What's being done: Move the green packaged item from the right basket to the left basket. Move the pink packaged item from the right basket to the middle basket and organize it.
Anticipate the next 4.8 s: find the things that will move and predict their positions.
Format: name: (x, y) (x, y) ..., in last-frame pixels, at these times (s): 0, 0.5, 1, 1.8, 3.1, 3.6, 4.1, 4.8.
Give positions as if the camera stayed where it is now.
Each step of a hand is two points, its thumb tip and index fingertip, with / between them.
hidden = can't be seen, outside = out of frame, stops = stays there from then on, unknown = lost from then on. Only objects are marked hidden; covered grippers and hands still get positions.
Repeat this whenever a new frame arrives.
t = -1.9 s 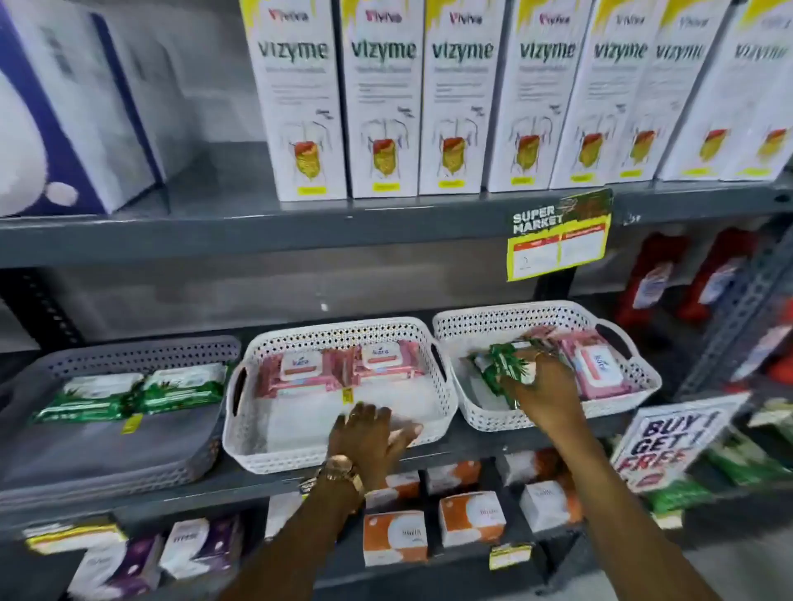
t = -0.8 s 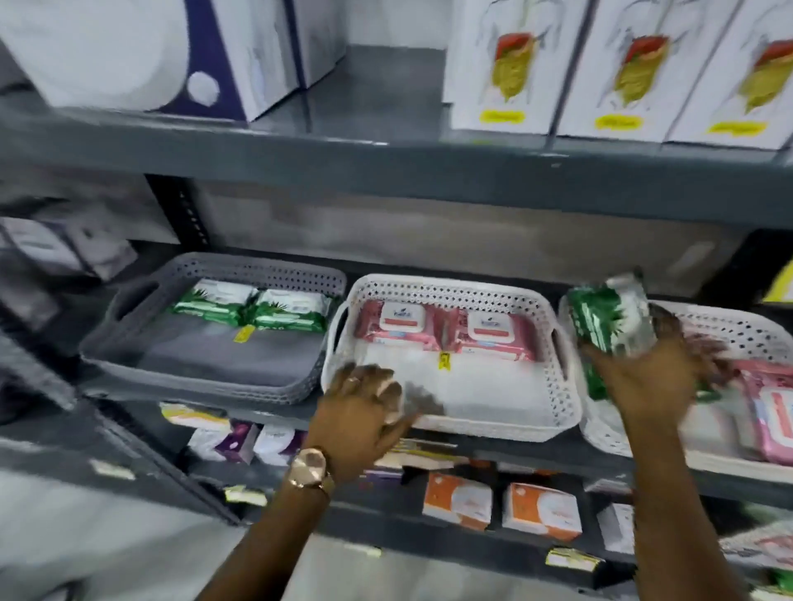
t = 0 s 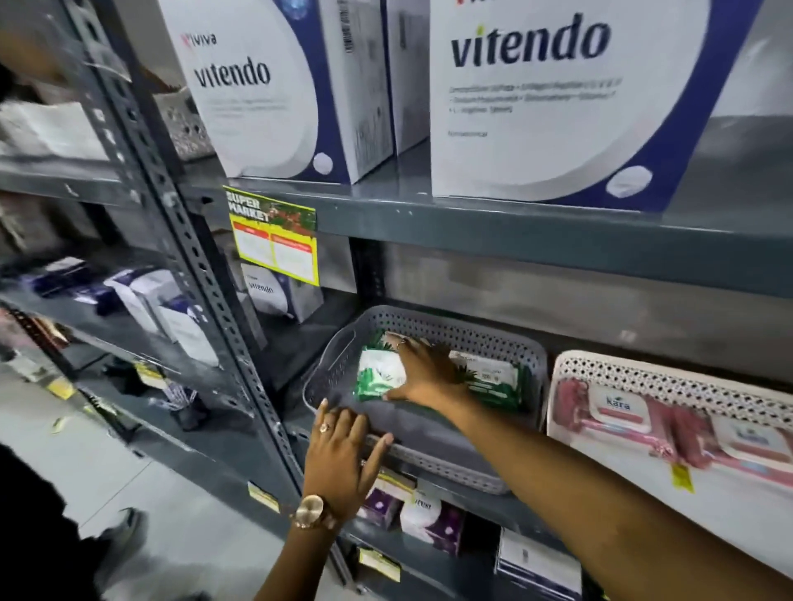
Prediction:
green wipes pack: (384, 372) (388, 388) stops
green wipes pack: outside outside outside outside (470, 400) stops
pink Kara wipes pack: outside outside outside outside outside outside outside (711, 422)
left hand: (384, 430)/(367, 437) (623, 505)/(589, 458) outside outside/(787, 574) (635, 521)/(609, 467) outside outside (709, 578)/(648, 529)
right hand: (384, 401)/(387, 333) (580, 373)/(593, 348) outside outside (585, 386)/(591, 364) outside outside (700, 480)/(706, 387)

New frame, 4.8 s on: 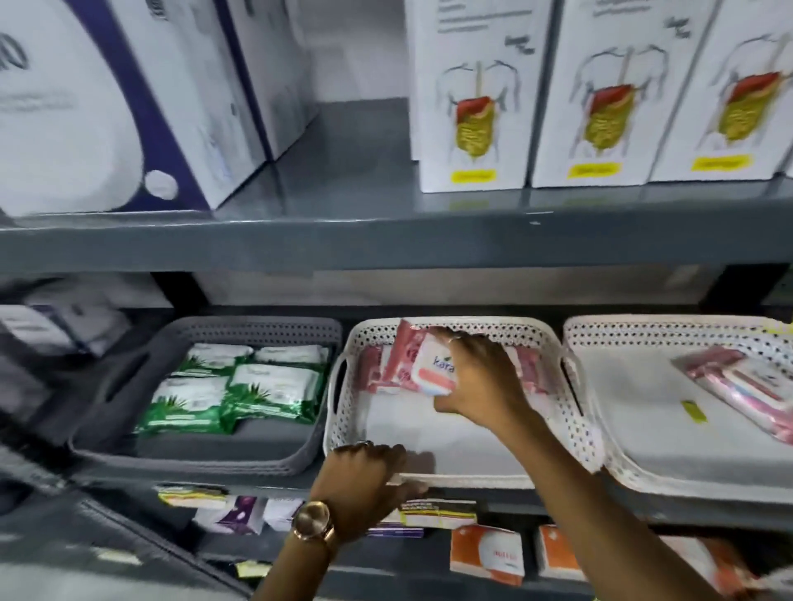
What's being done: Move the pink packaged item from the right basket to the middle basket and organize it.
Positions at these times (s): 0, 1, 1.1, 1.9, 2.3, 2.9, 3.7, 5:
pink Kara wipes pack: (428, 361) (408, 396) (408, 396) (408, 396) (400, 393) (400, 427) (396, 430) (404, 431)
pink Kara wipes pack: (747, 387) (731, 376) (732, 377) (504, 367) (494, 398) (493, 427) (499, 432) (500, 432)
left hand: (429, 486)/(406, 460) (586, 487)/(569, 460) (579, 486)/(557, 479) (516, 491)/(489, 488) (461, 425)/(444, 371) (416, 451)/(422, 386) (435, 450)/(436, 411) (434, 364)/(420, 330)
right hand: (434, 408)/(434, 331) (722, 407)/(778, 371) (727, 412)/(789, 373) (513, 409)/(518, 339) (491, 433)/(483, 361) (503, 446)/(473, 380) (462, 441)/(470, 387) (454, 372)/(465, 339)

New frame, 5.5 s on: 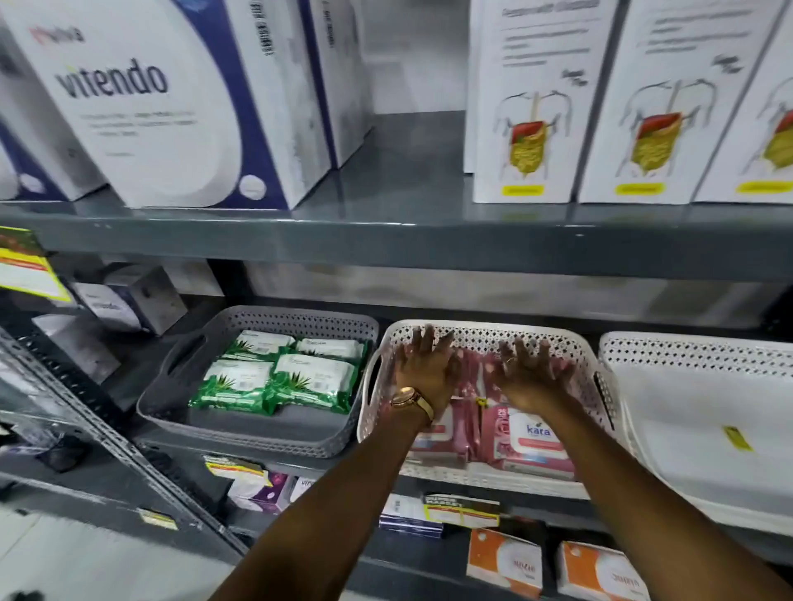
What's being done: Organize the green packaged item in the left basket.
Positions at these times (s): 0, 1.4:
green wipes pack: (235, 384) (212, 395)
green wipes pack: (313, 380) (304, 405)
left hand: (458, 356)/(451, 332) (251, 408)/(253, 364)
right hand: (492, 363)/(504, 341) (263, 412)/(296, 374)

